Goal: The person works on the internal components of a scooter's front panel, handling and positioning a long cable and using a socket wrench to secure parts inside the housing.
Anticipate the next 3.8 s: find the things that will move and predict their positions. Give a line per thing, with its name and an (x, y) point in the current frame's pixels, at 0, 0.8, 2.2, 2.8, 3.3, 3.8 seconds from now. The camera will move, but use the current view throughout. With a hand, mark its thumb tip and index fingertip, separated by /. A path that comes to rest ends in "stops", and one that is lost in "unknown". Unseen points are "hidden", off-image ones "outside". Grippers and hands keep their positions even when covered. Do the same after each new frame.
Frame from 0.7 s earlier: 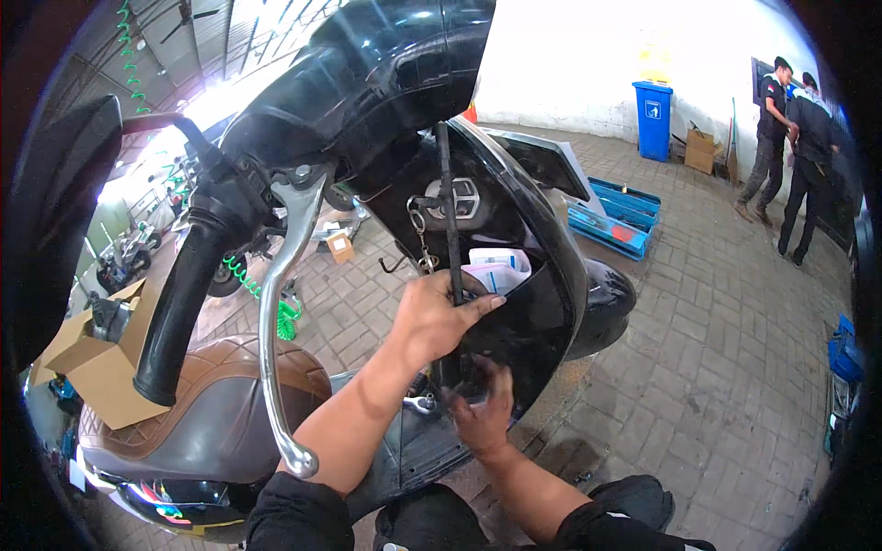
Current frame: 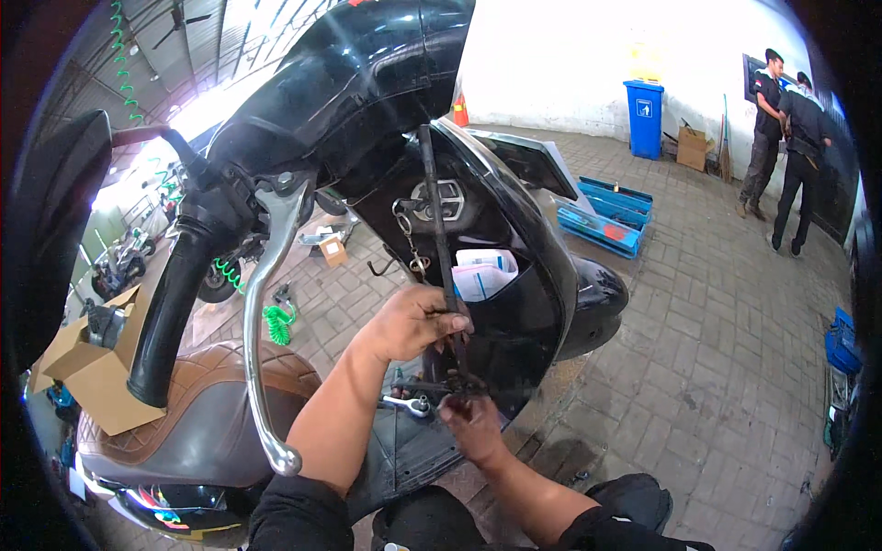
left hand: (466, 320)/(466, 324) (467, 302)/(461, 313) (465, 279)/(457, 284) (461, 266)/(436, 284) (452, 259)/(439, 262) (452, 270)/(444, 277)
right hand: (435, 405)/(450, 381) (470, 369)/(444, 392) (468, 375)/(440, 395) (465, 383)/(444, 383) (469, 385)/(449, 382) (452, 392)/(460, 374)

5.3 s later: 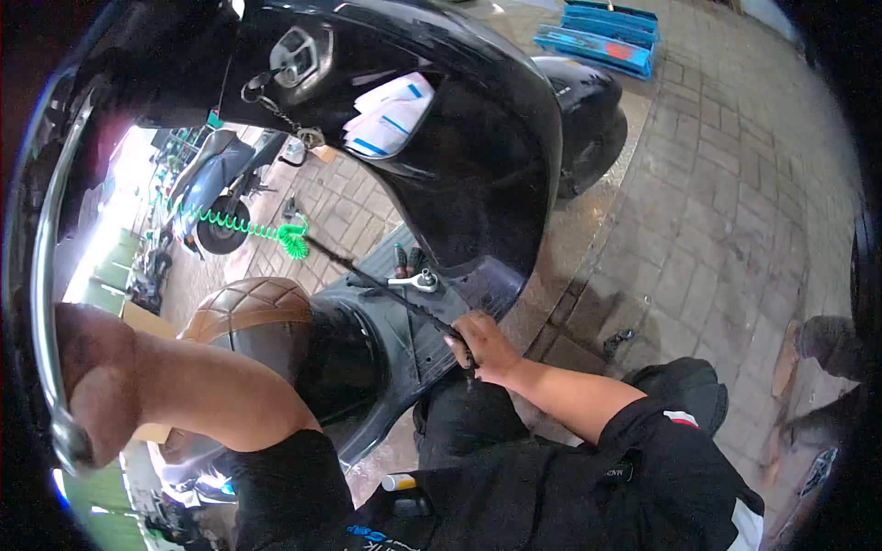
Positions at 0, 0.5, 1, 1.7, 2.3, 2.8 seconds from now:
black T-handle socket wrench: (394, 295) (405, 305) (409, 306) (414, 307) (414, 307) (407, 301)
right hand: (449, 338)/(456, 328) (448, 328)/(452, 317) (467, 323)/(457, 297) (471, 270)/(477, 269) (458, 289)/(461, 280) (455, 318)/(455, 310)

